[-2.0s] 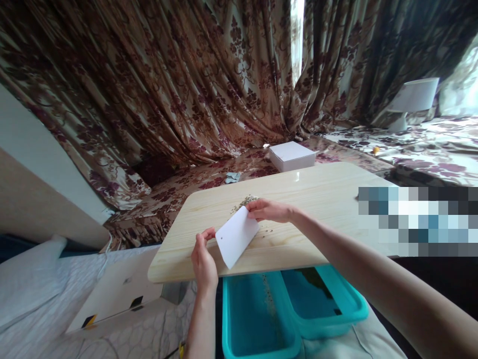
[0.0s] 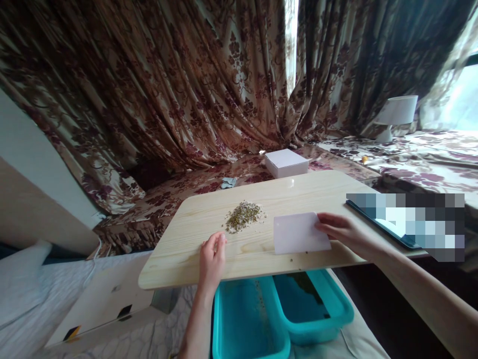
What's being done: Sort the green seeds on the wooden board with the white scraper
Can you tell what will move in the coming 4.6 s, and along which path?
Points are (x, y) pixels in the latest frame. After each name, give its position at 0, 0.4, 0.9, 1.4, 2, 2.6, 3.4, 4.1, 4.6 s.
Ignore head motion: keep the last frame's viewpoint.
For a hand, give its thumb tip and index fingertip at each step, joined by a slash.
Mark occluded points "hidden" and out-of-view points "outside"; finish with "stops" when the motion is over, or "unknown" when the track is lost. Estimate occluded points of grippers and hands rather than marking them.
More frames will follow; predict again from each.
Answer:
white plastic scraper: (301, 233) (294, 224) (285, 214) (286, 214) (282, 214) (263, 258) (278, 217) (288, 207) (285, 205)
right hand: (315, 225)/(309, 223) (310, 216)/(305, 215) (296, 207)/(297, 207) (297, 208)/(298, 207) (294, 209)/(295, 209) (271, 244)/(274, 246) (289, 211)/(290, 209) (299, 199)/(297, 199) (295, 197)/(294, 197)

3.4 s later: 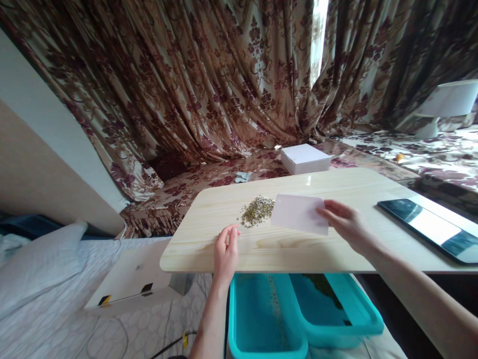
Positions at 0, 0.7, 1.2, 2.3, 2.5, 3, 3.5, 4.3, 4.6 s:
white plastic scraper: (300, 214) (310, 205) (306, 202) (309, 206) (309, 206) (303, 205) (302, 205) (291, 207) (298, 217)
right hand: (314, 209)/(313, 207) (323, 197)/(320, 196) (319, 195)/(318, 194) (321, 198)/(317, 196) (321, 199)/(317, 196) (314, 196)/(312, 196) (314, 196)/(312, 197) (302, 195)/(300, 198) (308, 202)/(306, 204)

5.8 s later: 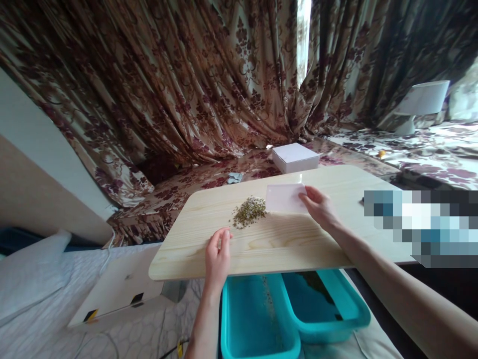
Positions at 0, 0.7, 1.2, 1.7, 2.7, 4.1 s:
white plastic scraper: (287, 198) (284, 204) (287, 202) (289, 203) (288, 205) (258, 221)
left hand: (227, 231)/(230, 229) (227, 231)/(230, 229) (228, 231)/(230, 229) (228, 231)/(231, 229) (227, 231)/(230, 228) (210, 231)/(222, 227)
right hand: (297, 193)/(297, 190) (295, 196)/(293, 192) (300, 195)/(296, 191) (302, 194)/(298, 191) (300, 196)/(298, 195) (264, 209)/(264, 206)

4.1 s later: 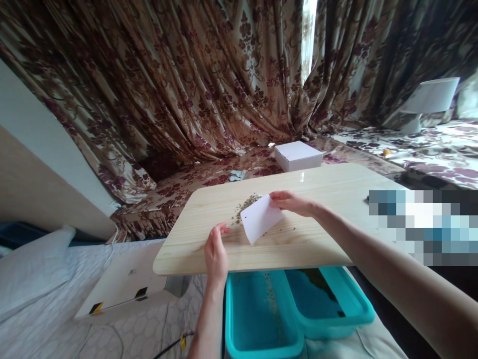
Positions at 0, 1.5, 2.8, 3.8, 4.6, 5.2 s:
white plastic scraper: (261, 218) (277, 232) (309, 208) (295, 213) (294, 228) (289, 228)
right hand: (268, 206)/(268, 204) (281, 212)/(275, 212) (324, 202)/(318, 201) (308, 207)/(305, 205) (307, 222)/(308, 219) (304, 221)/(303, 218)

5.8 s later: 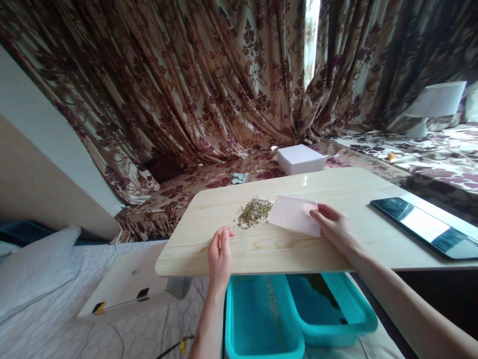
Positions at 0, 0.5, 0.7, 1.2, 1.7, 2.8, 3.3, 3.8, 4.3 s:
white plastic scraper: (295, 215) (287, 222) (277, 241) (292, 207) (290, 208) (290, 208) (285, 209) (286, 212) (274, 207)
right hand: (309, 209)/(308, 208) (300, 215)/(299, 214) (288, 232)/(287, 231) (302, 199)/(304, 198) (301, 202)/(300, 201) (300, 202)/(300, 201) (295, 202)/(295, 201) (296, 203)/(296, 203) (284, 199)/(284, 200)

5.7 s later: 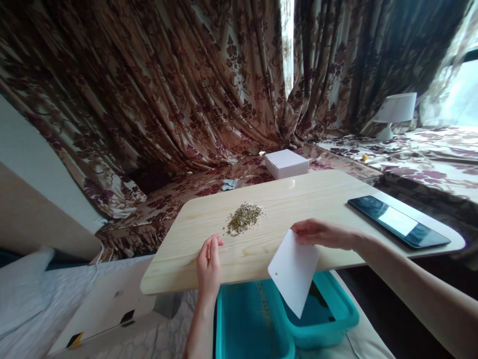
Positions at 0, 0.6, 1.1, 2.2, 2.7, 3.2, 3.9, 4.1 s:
white plastic scraper: (294, 270) (288, 206) (284, 210) (281, 222) (268, 242) (276, 222) (276, 211) (276, 211)
right hand: (297, 243)/(295, 245) (299, 202)/(299, 199) (295, 204)/(296, 203) (294, 216)/(294, 214) (278, 234)/(280, 232) (287, 215)/(286, 213) (284, 203)/(286, 202) (285, 204)/(285, 203)

